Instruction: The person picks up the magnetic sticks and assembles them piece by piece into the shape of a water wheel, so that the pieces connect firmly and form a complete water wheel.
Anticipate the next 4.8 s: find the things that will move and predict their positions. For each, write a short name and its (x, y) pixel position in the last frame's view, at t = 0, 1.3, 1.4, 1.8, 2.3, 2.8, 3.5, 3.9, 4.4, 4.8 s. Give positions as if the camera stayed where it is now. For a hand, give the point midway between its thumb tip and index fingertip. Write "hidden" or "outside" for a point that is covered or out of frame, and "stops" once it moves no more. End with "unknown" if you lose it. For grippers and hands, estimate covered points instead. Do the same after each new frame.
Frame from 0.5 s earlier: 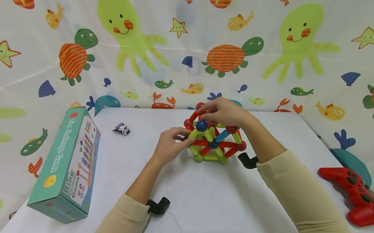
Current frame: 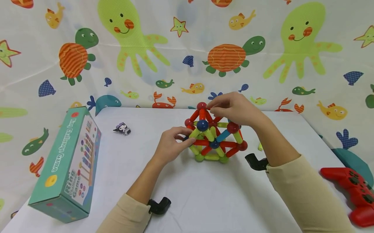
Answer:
lime green magnetic stick: (260, 147) (260, 147) (260, 147) (260, 145) (259, 147) (257, 121) (219, 119) (217, 123) (217, 124) (218, 126)
right hand: (207, 110) (256, 143) (256, 144) (258, 146) (255, 149) (251, 122) (214, 121) (214, 125) (213, 128) (213, 128)

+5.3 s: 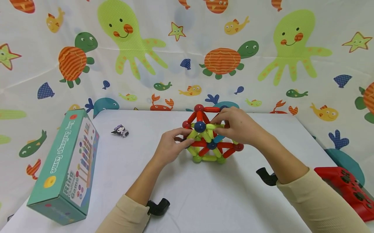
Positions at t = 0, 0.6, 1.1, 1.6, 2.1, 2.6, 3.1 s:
right hand: (210, 129) (210, 129) (208, 128) (198, 130) stops

